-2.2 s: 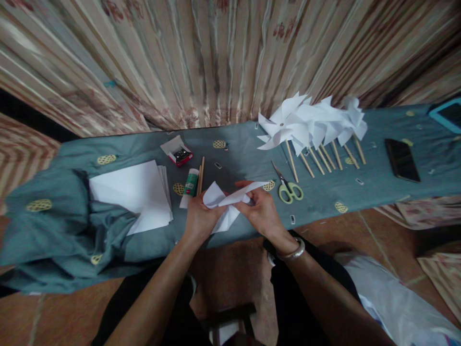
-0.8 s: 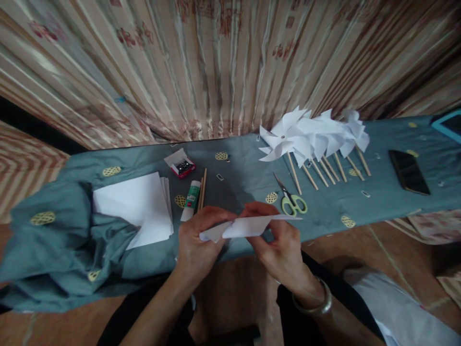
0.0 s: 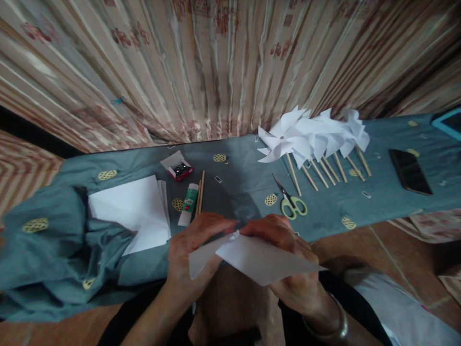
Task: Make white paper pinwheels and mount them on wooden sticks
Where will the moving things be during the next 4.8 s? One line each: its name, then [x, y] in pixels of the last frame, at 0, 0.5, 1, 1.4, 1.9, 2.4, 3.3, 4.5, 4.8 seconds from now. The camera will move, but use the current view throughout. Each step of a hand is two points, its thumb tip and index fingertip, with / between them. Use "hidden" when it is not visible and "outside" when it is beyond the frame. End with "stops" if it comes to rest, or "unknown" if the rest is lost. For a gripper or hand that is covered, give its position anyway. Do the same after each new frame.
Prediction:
white paper pinwheel: [235, 250] [236, 249] [233, 246] [230, 225] [234, 226] [234, 227] [234, 232] [250, 222] [248, 221]
left hand: [233, 240]/[238, 230] [237, 243]/[241, 233] [233, 237]/[236, 230] [232, 228]/[229, 217] [236, 229]/[229, 217] [237, 230]/[229, 219] [238, 232]/[230, 226] [203, 202]/[203, 198] [202, 202]/[205, 203]
right hand: [252, 249]/[248, 232] [257, 247]/[246, 236] [247, 246]/[245, 229] [239, 226]/[241, 209] [235, 230]/[234, 217] [236, 231]/[236, 220] [234, 240]/[235, 223] [252, 223]/[252, 210] [250, 223]/[250, 210]

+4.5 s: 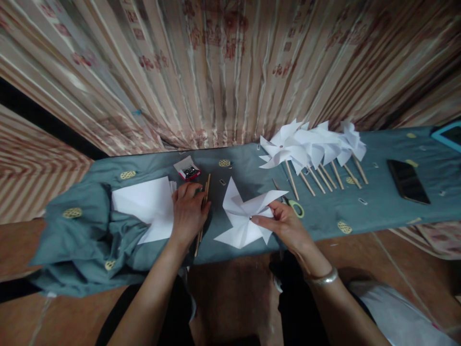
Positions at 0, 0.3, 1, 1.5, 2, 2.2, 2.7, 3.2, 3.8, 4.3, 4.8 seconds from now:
white paper pinwheel: [249, 218] [247, 218] [244, 222] [245, 224] [259, 231] [263, 231] [266, 234] [268, 237] [265, 235] [262, 215] [254, 213]
wooden stick: [206, 203] [206, 203] [219, 198] [237, 216] [241, 223] [241, 223] [243, 226] [243, 229] [240, 231] [236, 230] [230, 230]
left hand: [208, 201]/[209, 198] [208, 201]/[210, 202] [214, 205]/[217, 205] [230, 226]/[228, 232] [235, 235]/[235, 230] [235, 235]/[226, 245] [239, 236]/[226, 252] [237, 240]/[228, 253] [232, 238]/[226, 252] [232, 236]/[238, 229] [226, 234]/[233, 229]
right hand: [251, 219]/[251, 209] [248, 218]/[249, 209] [246, 223]/[247, 213] [262, 225]/[258, 216] [277, 233]/[278, 218] [280, 231]/[277, 217] [282, 232]/[280, 220] [281, 236]/[283, 224] [281, 235]/[282, 219] [267, 217]/[271, 208] [254, 214]/[260, 207]

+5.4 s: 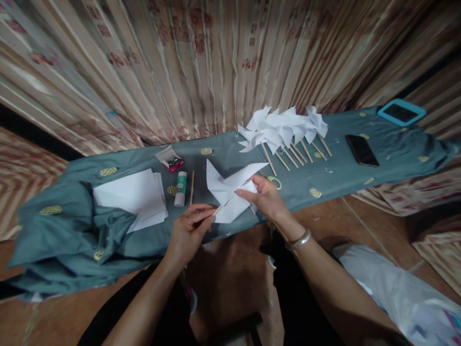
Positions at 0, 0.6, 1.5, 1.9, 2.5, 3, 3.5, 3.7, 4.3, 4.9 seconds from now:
white paper pinwheel: [234, 191] [241, 195] [251, 203] [237, 213] [227, 210] stops
wooden stick: [217, 211] [223, 218] [234, 232] [223, 246] [215, 262] [219, 262] stops
left hand: [214, 217]/[220, 212] [221, 225]/[226, 217] [237, 237]/[239, 227] [227, 249]/[229, 237] [224, 249]/[225, 238] [226, 248]/[225, 237] [227, 249]/[225, 238] [227, 248]/[225, 237] [227, 249]/[225, 238] [227, 251]/[228, 244]
right hand: [233, 194]/[238, 182] [241, 197]/[244, 188] [253, 208]/[252, 197] [238, 218]/[239, 208] [230, 212]/[230, 208] [232, 210]/[232, 207] [230, 211]/[234, 207] stops

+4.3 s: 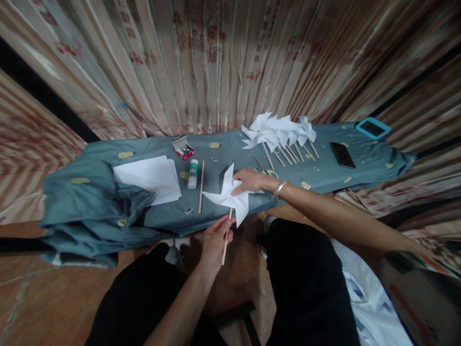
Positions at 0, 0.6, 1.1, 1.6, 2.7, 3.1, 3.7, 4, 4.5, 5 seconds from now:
wooden stick: [228, 232] [228, 231] [229, 231] [232, 231] [233, 231] [233, 230] [236, 229] stops
left hand: [235, 219]/[232, 215] [236, 220]/[235, 220] [236, 219]/[236, 220] [238, 219]/[237, 222] [239, 218]/[237, 229] [239, 218]/[237, 231] [240, 218]/[240, 232] [242, 216]/[240, 226] [251, 224]/[244, 225] [251, 224]/[245, 226]

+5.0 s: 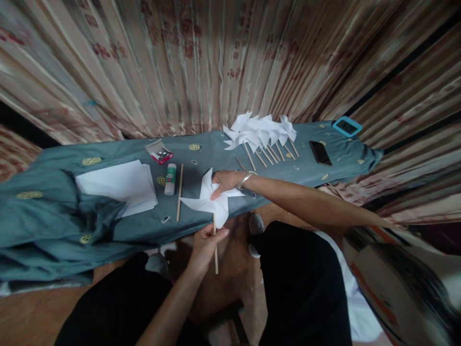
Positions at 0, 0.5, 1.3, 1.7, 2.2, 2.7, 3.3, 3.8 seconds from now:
left hand: [230, 230]/[225, 232] [225, 230]/[216, 220] [219, 225]/[213, 219] [221, 225]/[221, 227] [225, 225]/[226, 227] [224, 223]/[227, 228] [226, 224]/[227, 225] [226, 223]/[227, 224]
right hand: [211, 201]/[217, 195] [212, 201]/[215, 196] [212, 201]/[215, 196] [212, 201]/[215, 196] [212, 201]/[215, 196] [212, 202]/[216, 197] [207, 195]/[219, 196] [211, 181]/[229, 189]

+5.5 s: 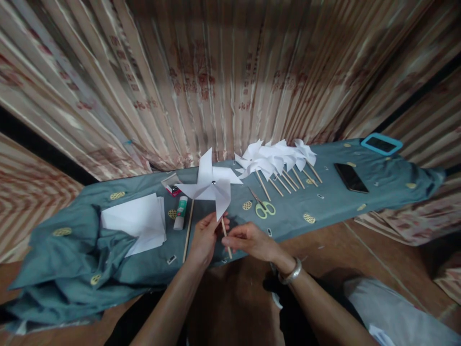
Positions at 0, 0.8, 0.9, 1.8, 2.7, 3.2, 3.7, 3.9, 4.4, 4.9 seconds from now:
white paper pinwheel: [214, 183] [219, 179] [220, 178] [234, 186] [228, 183] [227, 183] [228, 184] [228, 184] [227, 183] [233, 186]
left hand: [227, 214]/[227, 214] [227, 214]/[226, 213] [228, 215]/[227, 214] [235, 227]/[232, 224] [232, 223]/[228, 219] [232, 223]/[228, 220] [232, 223]/[228, 220] [233, 224]/[229, 220] [231, 224]/[228, 220] [235, 227]/[231, 223]
right hand: [221, 239]/[228, 252] [219, 238]/[225, 249] [219, 237]/[225, 248] [258, 188]/[257, 182] [248, 199]/[249, 206] [240, 205]/[241, 214] [236, 209]/[237, 218] [235, 210]/[237, 219] [241, 208]/[244, 218] [270, 183]/[270, 182]

